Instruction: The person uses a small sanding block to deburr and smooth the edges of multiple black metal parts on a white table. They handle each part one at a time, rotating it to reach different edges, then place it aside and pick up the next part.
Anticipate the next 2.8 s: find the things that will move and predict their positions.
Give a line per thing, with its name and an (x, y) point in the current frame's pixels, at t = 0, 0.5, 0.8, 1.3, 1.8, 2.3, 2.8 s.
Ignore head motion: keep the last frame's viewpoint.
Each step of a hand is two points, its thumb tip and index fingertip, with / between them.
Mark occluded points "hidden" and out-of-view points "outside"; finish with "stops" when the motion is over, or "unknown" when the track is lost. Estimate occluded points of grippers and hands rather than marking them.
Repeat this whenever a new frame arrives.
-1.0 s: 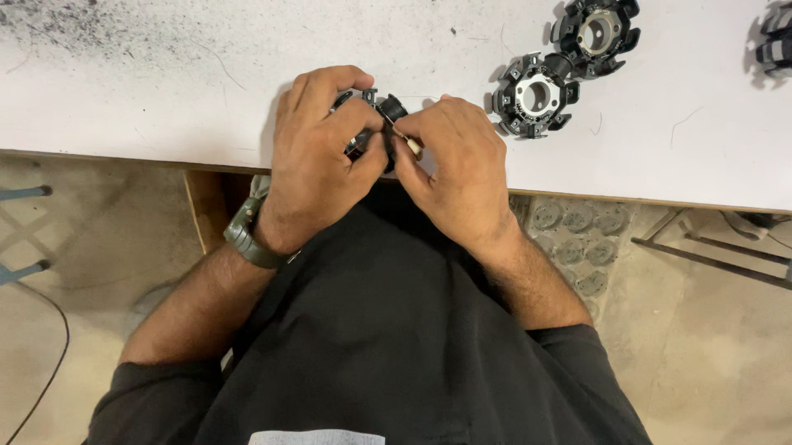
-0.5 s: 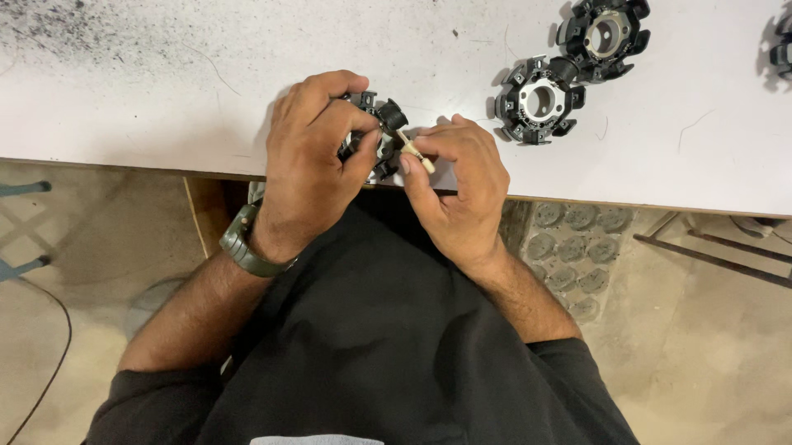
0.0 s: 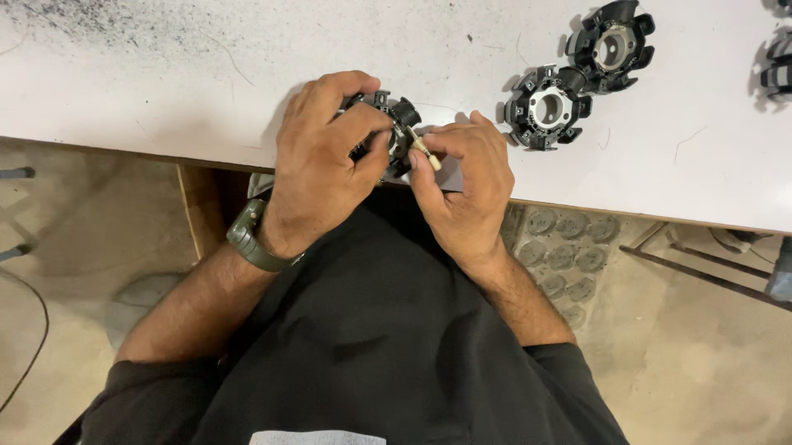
left hand: (384, 137)/(382, 126) (386, 134)/(382, 126) (386, 134)/(381, 127) (378, 136)/(376, 129) (376, 134)/(374, 131) (376, 134)/(373, 132) (372, 135)/(368, 135)
right hand: (415, 153)/(430, 142) (414, 151)/(428, 142) (414, 149)/(426, 140) (409, 152)/(424, 143) (406, 146)/(416, 138) (403, 141)/(409, 132) (412, 152)/(422, 143)

